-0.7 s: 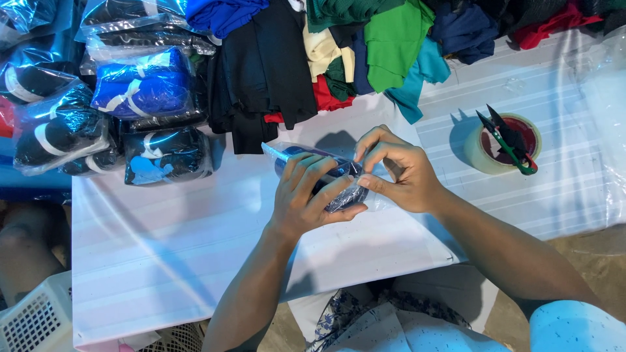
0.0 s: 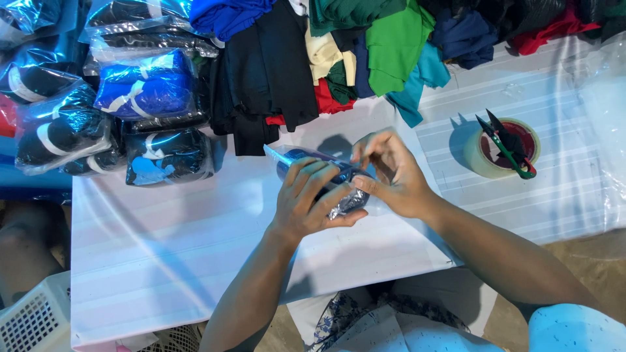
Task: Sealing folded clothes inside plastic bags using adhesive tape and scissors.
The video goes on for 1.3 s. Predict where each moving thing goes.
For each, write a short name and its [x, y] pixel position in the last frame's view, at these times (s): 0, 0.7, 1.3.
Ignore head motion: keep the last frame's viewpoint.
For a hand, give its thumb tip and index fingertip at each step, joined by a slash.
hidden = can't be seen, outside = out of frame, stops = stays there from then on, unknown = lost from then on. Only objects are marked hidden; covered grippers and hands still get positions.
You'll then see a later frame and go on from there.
left hand: [365, 212]/[354, 186] [368, 214]/[355, 180] [371, 212]/[343, 176]
right hand: [355, 177]/[368, 158] [350, 209]/[341, 149] [357, 177]/[338, 146]

